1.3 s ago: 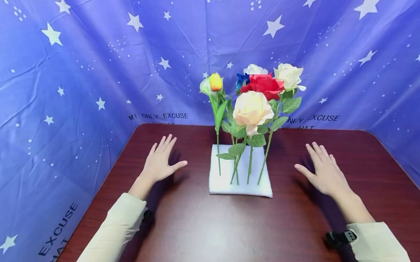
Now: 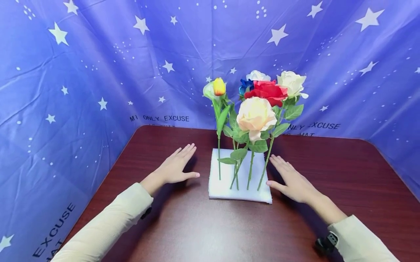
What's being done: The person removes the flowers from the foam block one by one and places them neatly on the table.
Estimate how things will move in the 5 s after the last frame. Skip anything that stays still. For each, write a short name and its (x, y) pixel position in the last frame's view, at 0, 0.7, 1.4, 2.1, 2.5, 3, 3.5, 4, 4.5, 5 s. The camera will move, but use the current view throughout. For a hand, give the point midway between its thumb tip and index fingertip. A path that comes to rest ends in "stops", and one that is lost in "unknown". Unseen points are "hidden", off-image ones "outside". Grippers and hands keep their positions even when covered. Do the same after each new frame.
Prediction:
white foam block with flowers: (240, 176) (240, 176) (242, 177) (240, 176) (237, 176) (231, 174) (219, 170) (212, 169) (204, 167) (196, 166)
cream white rose with leafy stem: (288, 92) (288, 92) (291, 94) (291, 94) (284, 93) (274, 93) (258, 91) (248, 89) (237, 88) (227, 87)
red rose: (266, 93) (266, 93) (268, 95) (267, 96) (261, 96) (249, 94) (232, 92) (221, 90) (211, 88) (200, 88)
right hand: (272, 171) (262, 180) (258, 184) (257, 183) (253, 183) (247, 180) (235, 177) (227, 174) (218, 172) (210, 171)

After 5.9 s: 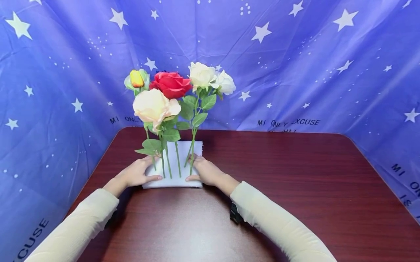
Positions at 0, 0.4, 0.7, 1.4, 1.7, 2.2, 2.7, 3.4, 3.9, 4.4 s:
right hand: (189, 171) (189, 170) (189, 170) (189, 169) (194, 163) (200, 148) (199, 140) (198, 142) (194, 146) (193, 147)

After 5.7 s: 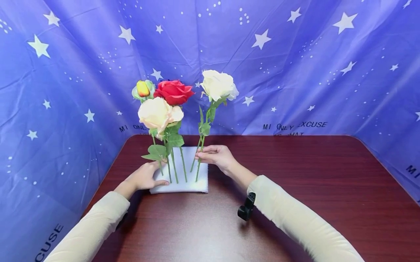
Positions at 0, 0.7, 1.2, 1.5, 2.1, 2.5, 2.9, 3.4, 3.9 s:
cream white rose with leafy stem: (215, 93) (225, 89) (238, 91) (247, 93) (252, 94) (275, 100) (278, 108) (292, 111) (328, 113)
right hand: (203, 155) (207, 149) (225, 152) (234, 155) (250, 155) (267, 155) (283, 161) (300, 166) (322, 170)

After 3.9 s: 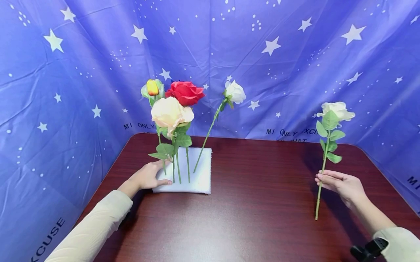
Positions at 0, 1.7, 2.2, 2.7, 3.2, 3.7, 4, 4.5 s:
cream white rose with leafy stem: (333, 121) hidden (311, 148) stops

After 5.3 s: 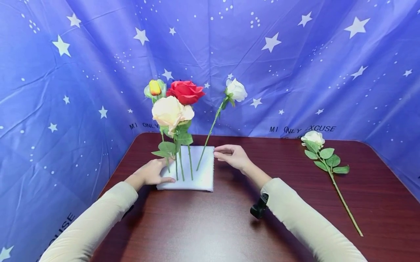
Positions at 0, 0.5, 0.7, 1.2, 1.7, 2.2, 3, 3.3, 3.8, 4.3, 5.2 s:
red rose: (186, 92) (186, 92) (186, 92) (185, 93) (206, 95) (213, 96) (217, 95) (219, 95) (229, 91) (238, 91) (256, 96)
right hand: (218, 153) (203, 150) (198, 149) (191, 153) (197, 152) (198, 150) (201, 148) (202, 148) (209, 142) (225, 145) (250, 151)

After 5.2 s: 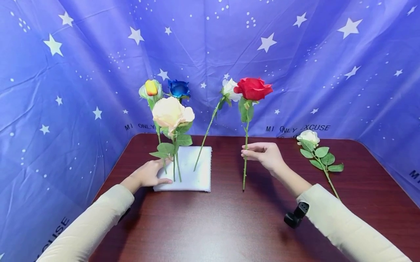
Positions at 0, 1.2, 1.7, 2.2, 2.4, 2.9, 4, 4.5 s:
red rose: (252, 95) (282, 105) (285, 112) (292, 118) (294, 121) (295, 125) hidden hidden
right hand: (247, 151) (282, 159) (290, 163) (301, 163) (303, 165) (306, 169) unknown

